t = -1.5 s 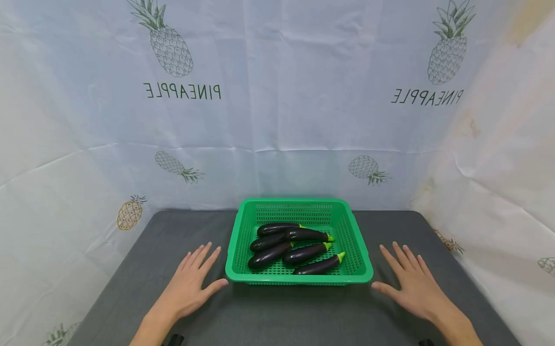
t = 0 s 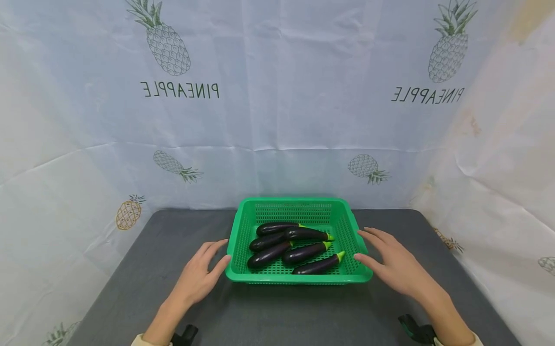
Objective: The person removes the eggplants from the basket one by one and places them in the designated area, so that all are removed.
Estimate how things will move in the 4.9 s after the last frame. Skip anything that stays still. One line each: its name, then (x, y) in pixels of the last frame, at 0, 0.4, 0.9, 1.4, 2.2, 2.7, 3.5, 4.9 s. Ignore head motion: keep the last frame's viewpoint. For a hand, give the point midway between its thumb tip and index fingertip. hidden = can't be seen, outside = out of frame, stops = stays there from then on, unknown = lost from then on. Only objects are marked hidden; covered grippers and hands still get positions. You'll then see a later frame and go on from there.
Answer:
left hand: (227, 252) (230, 250) (231, 250) (234, 246) (238, 240) stops
right hand: (359, 247) (344, 246) (331, 247) (320, 252) (310, 261) (308, 266) (306, 274) (313, 259)

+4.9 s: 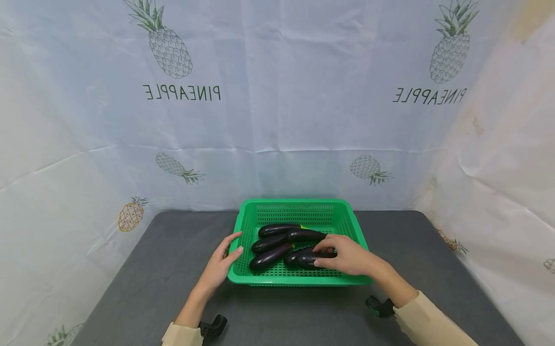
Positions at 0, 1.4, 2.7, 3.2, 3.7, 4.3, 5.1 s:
dark purple eggplant: (321, 258) (340, 244) (365, 239) (377, 234) (388, 233) (390, 234) (387, 243)
right hand: (315, 261) (336, 248) (362, 242) (375, 238) (388, 236) (389, 238) (385, 246)

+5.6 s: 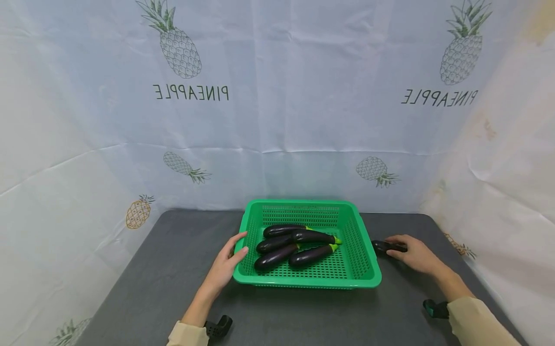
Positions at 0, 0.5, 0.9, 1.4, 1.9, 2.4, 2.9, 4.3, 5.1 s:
right hand: (389, 249) (389, 247) (389, 242) (387, 232) (376, 227) (363, 227) (344, 232) (312, 256) (307, 261)

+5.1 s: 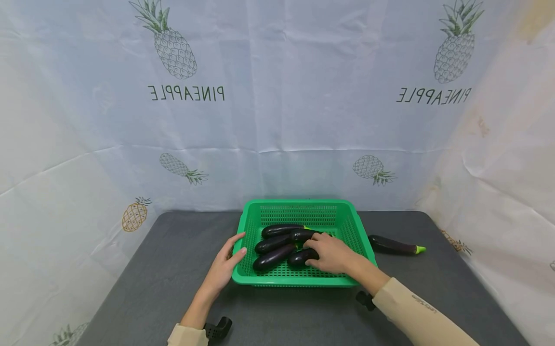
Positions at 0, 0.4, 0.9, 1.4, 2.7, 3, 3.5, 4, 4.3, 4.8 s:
dark purple eggplant: (309, 256) (309, 256) (310, 257) (310, 258) (318, 253) (322, 252) (330, 249) (342, 248) (350, 248) (364, 243)
right hand: (305, 260) (304, 261) (305, 263) (306, 265) (313, 259) (317, 259) (325, 254) (337, 253) (346, 253) (360, 247)

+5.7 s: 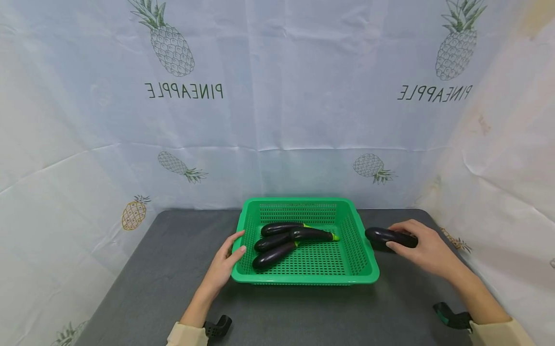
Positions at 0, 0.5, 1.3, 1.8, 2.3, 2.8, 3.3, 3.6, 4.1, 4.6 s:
dark purple eggplant: (395, 238) (397, 242) (398, 251) stops
right hand: (391, 240) (395, 244) (393, 254) (391, 260) (393, 260) (392, 257) (394, 242) (389, 235) (378, 223) (359, 215)

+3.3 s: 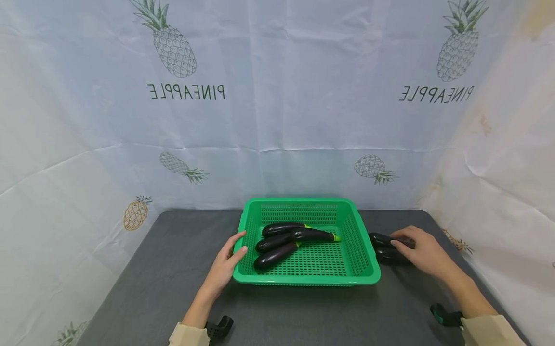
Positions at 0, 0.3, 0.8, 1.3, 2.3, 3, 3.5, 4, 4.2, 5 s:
right hand: (395, 243) (391, 236) (380, 224) (360, 215) (320, 211) (306, 219) (302, 229) (301, 235) stops

